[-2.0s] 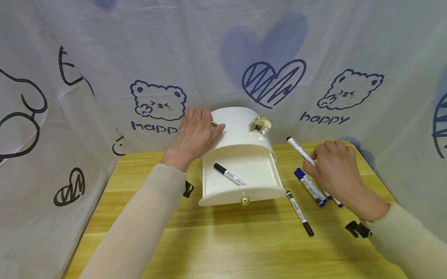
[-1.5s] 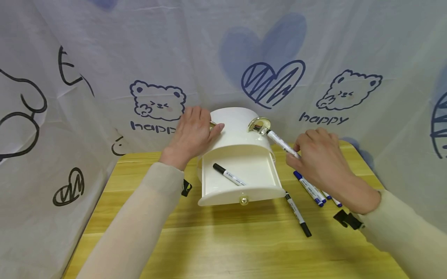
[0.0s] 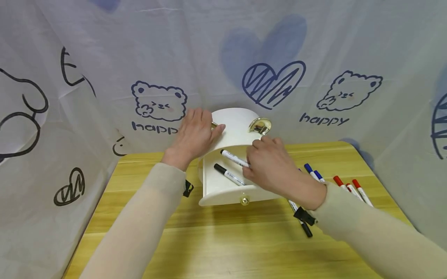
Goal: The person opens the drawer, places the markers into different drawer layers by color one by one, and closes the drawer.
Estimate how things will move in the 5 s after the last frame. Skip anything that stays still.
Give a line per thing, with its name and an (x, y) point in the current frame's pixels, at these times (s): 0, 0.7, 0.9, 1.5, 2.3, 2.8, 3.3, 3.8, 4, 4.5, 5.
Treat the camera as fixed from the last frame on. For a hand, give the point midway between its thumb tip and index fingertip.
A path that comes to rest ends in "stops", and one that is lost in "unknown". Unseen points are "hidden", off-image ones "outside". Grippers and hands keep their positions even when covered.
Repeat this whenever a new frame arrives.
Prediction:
white marker with black cap: (239, 161) (237, 161) (236, 174) stops
right hand: (247, 165) (245, 165) (244, 166) (242, 157) (273, 156) (297, 185) (294, 208) (298, 216) (298, 216) (295, 209) (294, 208)

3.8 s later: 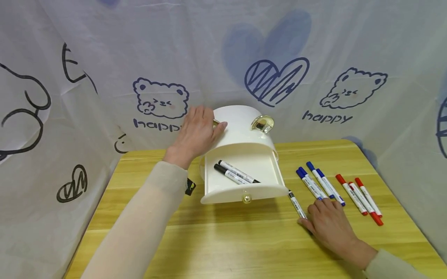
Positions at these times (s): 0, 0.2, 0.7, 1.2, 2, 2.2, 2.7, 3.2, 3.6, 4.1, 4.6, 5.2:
white marker with black cap and black label: (300, 212) (301, 212) (301, 208) (300, 207) (299, 191) (301, 184) (307, 167) (303, 155) (290, 150) (261, 155) (250, 158) (248, 158)
right hand: (300, 214) (300, 214) (297, 208) (296, 206) (300, 193) (304, 187) (309, 173) (306, 161) (295, 156) (269, 160) (260, 161) (256, 160)

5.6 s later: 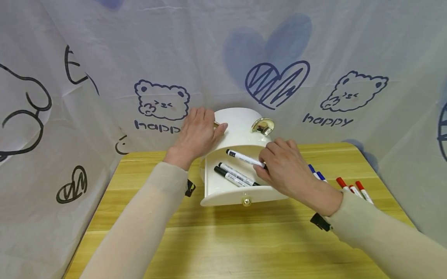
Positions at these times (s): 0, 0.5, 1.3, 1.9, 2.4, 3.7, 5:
white marker with black cap and black label: (248, 160) (247, 175) stops
right hand: (257, 162) (256, 162) (258, 158) (260, 163) (265, 170) (254, 204) (243, 197)

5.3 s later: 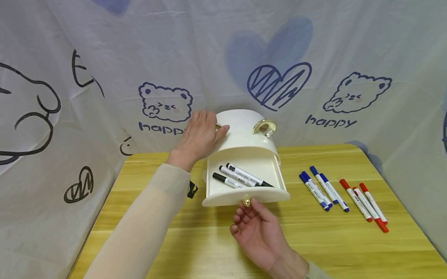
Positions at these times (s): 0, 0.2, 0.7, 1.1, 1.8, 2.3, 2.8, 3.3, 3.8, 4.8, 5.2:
white arched drawer with gold knob: (246, 184) (246, 184) (245, 182) (245, 181) (243, 171) (242, 168) (242, 168) (242, 166) (242, 163) (241, 159) (241, 159)

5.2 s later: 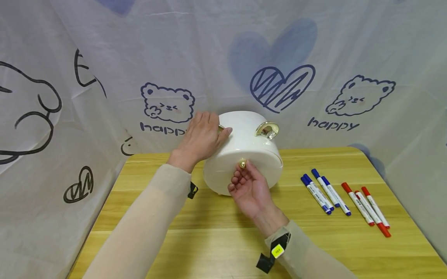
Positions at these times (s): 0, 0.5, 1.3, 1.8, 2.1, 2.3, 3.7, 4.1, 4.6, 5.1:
white rectangular drawer with gold knob: (225, 180) (225, 180) (225, 180) (225, 180) (225, 180) (225, 180) (244, 180) (245, 183) (246, 190) (248, 196)
right hand: (242, 162) (242, 162) (243, 164) (253, 178) (246, 182) (243, 180) (242, 180) (243, 186) (244, 196) (247, 206)

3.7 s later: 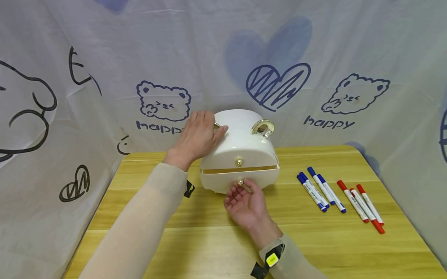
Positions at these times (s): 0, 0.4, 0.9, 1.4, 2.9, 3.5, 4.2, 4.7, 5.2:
white rectangular drawer with gold knob: (240, 178) (241, 181) (242, 188) (243, 194) (243, 198) stops
right hand: (239, 179) (239, 184) (240, 194) (243, 204) (241, 211) (242, 211) (271, 212) (300, 197) (315, 178)

